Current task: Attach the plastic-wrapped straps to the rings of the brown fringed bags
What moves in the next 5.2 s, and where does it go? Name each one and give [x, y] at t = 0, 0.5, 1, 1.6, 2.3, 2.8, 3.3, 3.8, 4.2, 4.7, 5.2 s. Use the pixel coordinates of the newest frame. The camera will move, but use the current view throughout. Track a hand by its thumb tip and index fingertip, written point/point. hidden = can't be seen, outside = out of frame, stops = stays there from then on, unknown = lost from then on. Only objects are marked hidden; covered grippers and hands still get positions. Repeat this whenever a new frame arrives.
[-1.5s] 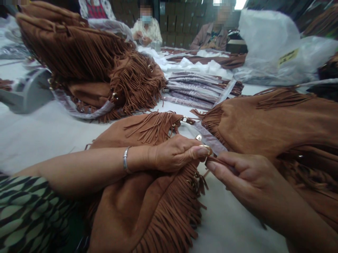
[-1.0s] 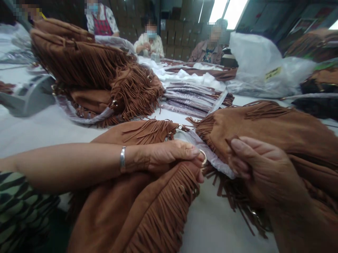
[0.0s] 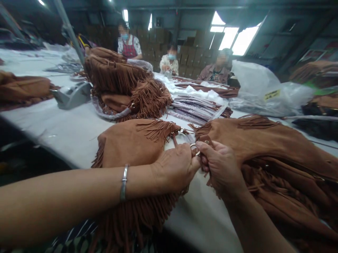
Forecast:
brown fringed suede bag: [135, 162] [139, 148] [141, 145] [142, 146] [142, 146] [142, 146] [143, 144] [145, 141] [144, 139] [146, 140] [144, 141]
plastic-wrapped brown strap: [190, 139] [188, 130] [190, 132] [187, 133] [193, 137] [194, 137] [197, 138] [201, 142] [201, 137] [201, 142] [200, 141]
left hand: [200, 154]/[193, 157] [199, 148]/[191, 150] [195, 145]/[189, 147] [196, 151]/[190, 149] [194, 151]/[187, 149] [194, 151]/[187, 149] [191, 146]/[185, 145] [193, 146]/[193, 136] [190, 142]/[190, 142] [189, 145]/[190, 141] [186, 145]/[191, 142]
right hand: [197, 141]/[203, 150] [197, 136]/[201, 147] [199, 152]/[201, 163] [196, 154]/[191, 160] [195, 156]/[199, 165] [197, 155]/[199, 161] [196, 154]/[194, 158] [196, 155]/[195, 161] [201, 151]/[198, 157] [196, 156]/[192, 161] [195, 155]/[192, 161]

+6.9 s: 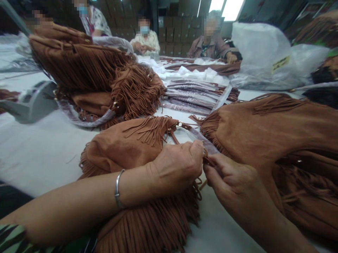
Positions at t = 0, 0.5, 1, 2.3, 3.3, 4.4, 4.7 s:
plastic-wrapped brown strap: [208, 144] [198, 138] [199, 137] [207, 138] [205, 145] [204, 142] [209, 148]
left hand: [196, 159]/[199, 155] [198, 158]/[199, 152] [199, 157]/[200, 149] [208, 160]/[207, 144] [204, 172]/[203, 164] [213, 175]/[203, 169] [207, 173]/[201, 166]
right hand: [212, 164]/[207, 173] [206, 160]/[206, 168] [204, 157]/[206, 163] [218, 161]/[209, 163] [218, 163]/[217, 173] [218, 159]/[210, 156] [221, 174]/[225, 184]

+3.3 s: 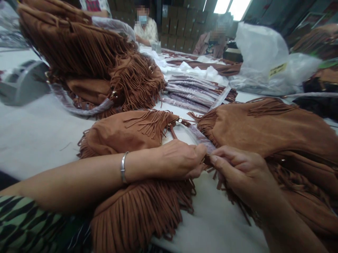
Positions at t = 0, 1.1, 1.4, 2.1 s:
left hand: [200, 164]/[199, 158] [207, 167]/[198, 162] [202, 166]/[196, 159] [196, 164]/[192, 159]
right hand: [213, 157]/[212, 166] [214, 153]/[206, 151] [215, 166]/[218, 176] [206, 159]/[206, 171]

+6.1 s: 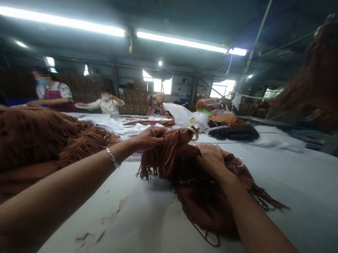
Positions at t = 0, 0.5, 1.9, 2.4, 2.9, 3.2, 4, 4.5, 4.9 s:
brown fringed suede bag: [193, 172] [62, 219] [108, 209] [115, 223] [115, 223] [115, 223] [115, 223] [124, 251] outside
plastic-wrapped brown strap: hidden hidden [152, 125] [111, 149] [117, 172] [119, 159] [149, 191] [167, 209] [157, 191]
left hand: [172, 140]/[168, 143] [115, 145]/[114, 153] [127, 161]/[126, 166] [107, 135]/[116, 139] [106, 130]/[106, 143] [97, 111]/[104, 133] unknown

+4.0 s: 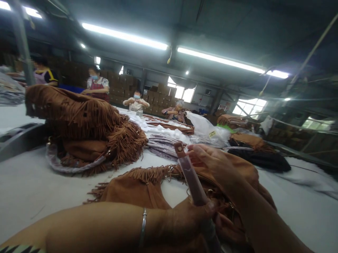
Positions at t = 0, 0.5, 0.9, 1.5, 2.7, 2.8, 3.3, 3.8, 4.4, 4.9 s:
brown fringed suede bag: [140, 200] [148, 217] [142, 209] [144, 201] [150, 211] [148, 211] [146, 211] [142, 210] [146, 209] [145, 212]
plastic-wrapped brown strap: [190, 186] [201, 206] [183, 191] [193, 201] [189, 203] [188, 202] [188, 198] [180, 204] [182, 200] [184, 200]
right hand: [192, 147]/[188, 154] [172, 171]/[178, 180] [173, 182]/[170, 183] [183, 174]/[180, 167] [172, 182]/[172, 182] [171, 181]/[171, 182] [173, 178]/[174, 183] [173, 173]/[173, 181] [171, 176]/[173, 183] [173, 175]/[175, 184]

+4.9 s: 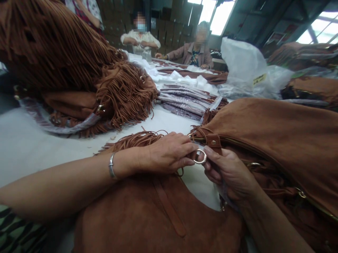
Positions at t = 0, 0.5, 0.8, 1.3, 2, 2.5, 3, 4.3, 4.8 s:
brown fringed suede bag: [153, 214] [157, 232] [156, 228] [155, 224] [156, 225] [159, 227] [159, 226] [155, 221] [155, 221]
plastic-wrapped brown strap: [225, 191] [225, 200] [223, 199] [216, 197] [245, 212] [249, 216] [242, 213] [226, 203] [227, 200]
left hand: [198, 168]/[195, 157] [203, 184]/[188, 163] [200, 179]/[188, 160] [202, 174]/[188, 156] [194, 168]/[185, 157] [191, 172]/[185, 159] [190, 167]/[186, 157] [187, 159]/[186, 151] [191, 169]/[187, 157]
right hand: [203, 147]/[205, 159] [196, 162]/[201, 173] [196, 158]/[198, 167] [199, 151]/[198, 159] [208, 180]/[212, 194] [203, 182]/[206, 191] [201, 177]/[208, 189] [195, 164]/[196, 172] [198, 158]/[204, 168]

